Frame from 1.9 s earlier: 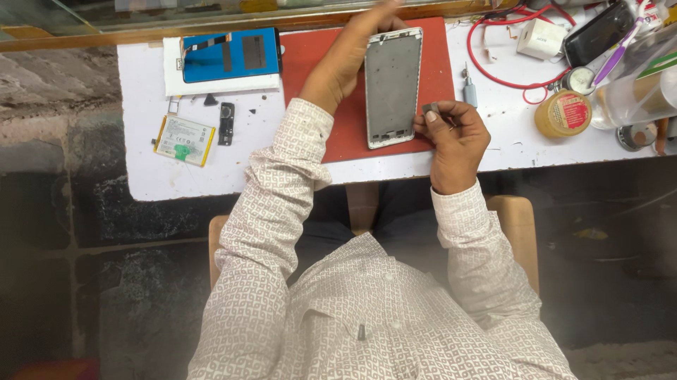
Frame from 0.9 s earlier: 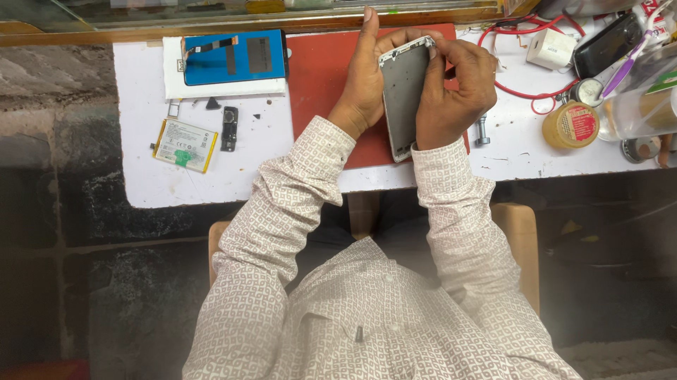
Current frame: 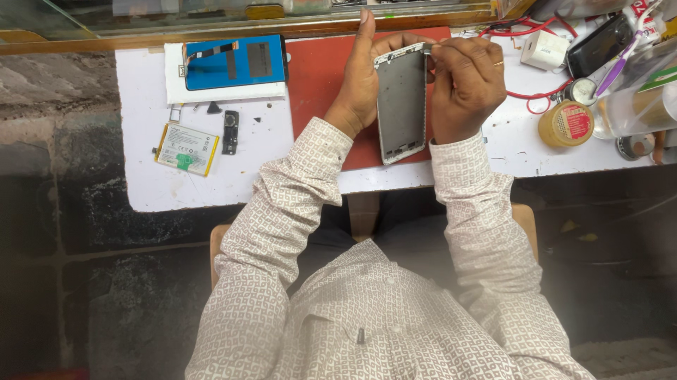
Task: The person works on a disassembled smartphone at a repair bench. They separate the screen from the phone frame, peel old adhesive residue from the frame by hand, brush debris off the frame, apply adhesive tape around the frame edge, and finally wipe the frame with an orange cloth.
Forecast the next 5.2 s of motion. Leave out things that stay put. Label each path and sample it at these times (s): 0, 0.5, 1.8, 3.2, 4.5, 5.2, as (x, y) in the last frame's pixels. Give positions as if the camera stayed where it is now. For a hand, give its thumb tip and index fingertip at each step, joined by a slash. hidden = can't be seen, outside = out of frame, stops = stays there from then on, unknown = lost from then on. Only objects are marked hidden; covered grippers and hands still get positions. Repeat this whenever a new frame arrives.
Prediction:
white and grey smartphone frame: (402, 102) (401, 103) (392, 93) (394, 93) (396, 95) (396, 88)
small metal razor blade: (428, 49) (432, 47) (375, 60) (381, 107) (388, 137) (376, 78)
left hand: (361, 15)/(428, 47) (362, 13)/(427, 46) (360, 15)/(440, 34) (359, 20)/(429, 35) stops
right hand: (437, 50)/(435, 47) (441, 48)/(438, 44) (376, 71)/(380, 57) (384, 116)/(384, 105) (392, 144)/(391, 133) (378, 88)/(380, 73)

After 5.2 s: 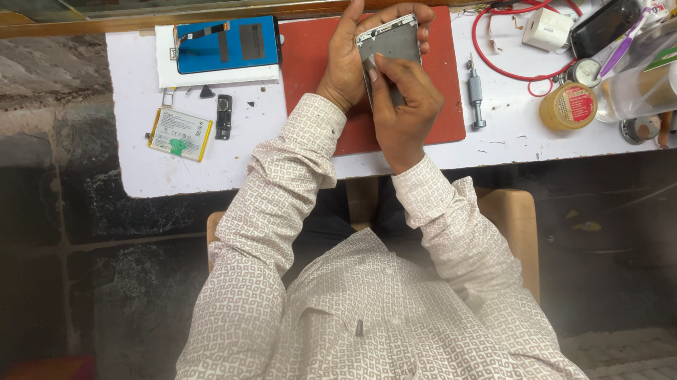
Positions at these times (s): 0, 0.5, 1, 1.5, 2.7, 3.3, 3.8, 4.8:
white and grey smartphone frame: (394, 72) (395, 73) (392, 74) (391, 76) (394, 77) (393, 78) (392, 77) (290, 151)
small metal razor blade: (372, 60) (380, 39) (367, 48) hidden hidden hidden hidden hidden
left hand: outside/(424, 15) outside/(426, 15) outside/(425, 14) outside/(421, 9) (353, 3)/(409, 23) (359, 0)/(413, 23) outside/(410, 20) (198, 81)/(286, 82)
right hand: (375, 71)/(377, 55) (383, 49)/(386, 34) (373, 53)/(371, 45) (380, 72)/(380, 66) (400, 140)/(389, 135) (404, 138)/(386, 136) (445, 112)/(443, 107) (457, 119)/(471, 106)

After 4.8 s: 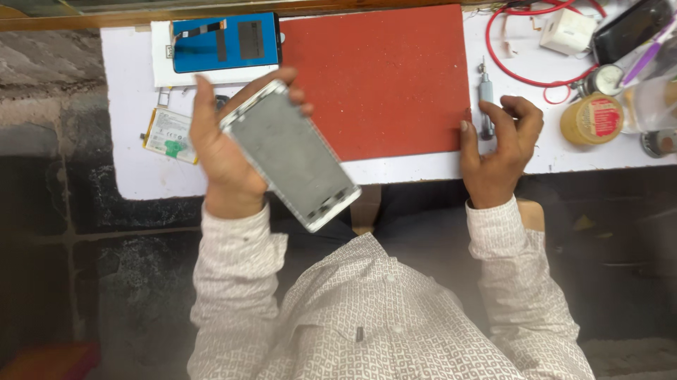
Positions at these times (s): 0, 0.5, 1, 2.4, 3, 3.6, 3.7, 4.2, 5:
white and grey smartphone frame: (290, 155) (292, 165) (286, 148) (376, 68) (378, 69) (379, 70) (381, 68) (383, 66) (379, 63)
purple and white toothbrush: (645, 58) (645, 58) (645, 58) (645, 58) (645, 58) (606, 79) (599, 83) (573, 97) (378, 60)
left hand: (193, 82)/(286, 83) (208, 100)/(291, 106) (198, 74)/(290, 84) (380, 37)/(398, 12) (382, 47)/(397, 24) (385, 45)/(400, 17) (383, 45)/(396, 7) (389, 44)/(396, 3) (377, 41)/(380, 18)
right hand: (466, 123)/(482, 110) (445, 149)/(474, 117) (354, 267)/(338, 244) (543, 128)/(554, 130) (523, 118)/(541, 96) (617, 70)/(626, 60) (613, 68)/(622, 60) (582, 87)/(576, 78) (396, 101)/(400, 58)

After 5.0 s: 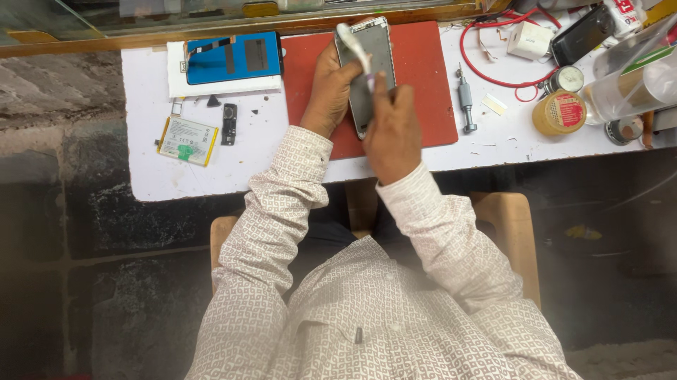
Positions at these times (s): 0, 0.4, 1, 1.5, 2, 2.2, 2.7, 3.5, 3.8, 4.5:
purple and white toothbrush: (367, 72) (421, 64) (373, 123) (417, 148) (408, 100) (389, 53) (405, 56) hidden hidden hidden
clear plastic bottle with green and white label: (641, 84) (641, 84) (641, 84) (641, 84) (641, 84) (641, 84) (641, 84) (641, 84) (641, 84) (658, 79)
left hand: (366, 58)/(367, 39) (367, 57)/(367, 36) (347, 41)/(361, 20) (354, 44)/(354, 28) (356, 46)/(357, 28) (355, 47)/(355, 28) (360, 48)/(360, 28) (360, 52)/(362, 35) stops
right hand: (385, 109)/(387, 70) (416, 98)/(415, 59) (389, 155)/(383, 123) (425, 177)/(421, 146) (421, 127)/(417, 93) (397, 93)/(392, 60) (412, 90)/(402, 57) (675, 135)/(661, 132) outside outside

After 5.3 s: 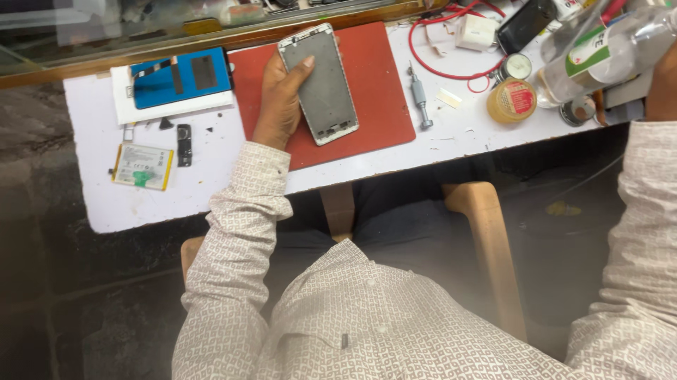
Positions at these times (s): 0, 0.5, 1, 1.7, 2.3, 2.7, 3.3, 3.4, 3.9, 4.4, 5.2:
purple and white toothbrush: hidden (407, 265) (365, 104) (352, 59) (367, 60) (384, 118) (352, 164) (350, 164) (370, 157) (321, 113) (343, 69)
left hand: (311, 62)/(313, 39) (317, 62)/(315, 41) (321, 63)/(318, 39) (323, 64)/(320, 40) (324, 59)/(323, 36) (323, 58)/(320, 35) (315, 57)/(312, 40) (314, 57)/(311, 42) (314, 56)/(310, 39) (278, 48)/(305, 40) (317, 70)/(319, 36)
right hand: (628, 52)/(625, 64) (418, 230)/(403, 225) (375, 126)/(376, 94) (348, 98)/(337, 72) (382, 90)/(365, 65) (398, 140)/(383, 117) (359, 192)/(347, 167) (360, 189)/(348, 166) (375, 187)/(361, 161) (337, 139)/(319, 114) (355, 100)/(334, 70)

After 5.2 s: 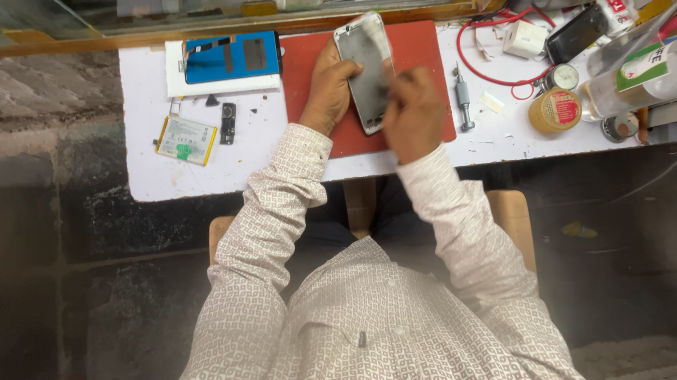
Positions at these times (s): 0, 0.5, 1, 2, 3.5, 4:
purple and white toothbrush: (387, 65) (384, 58) (378, 64) (389, 160) (398, 66) (422, 152)
left hand: (357, 65)/(363, 32) (359, 65)/(364, 31) (357, 66)/(361, 27) (351, 48)/(361, 30) stops
right hand: (394, 97)/(379, 65) (390, 95)/(374, 67) (387, 96)/(370, 67) (401, 186)/(386, 161) (403, 94)/(394, 68) (431, 176)/(419, 153)

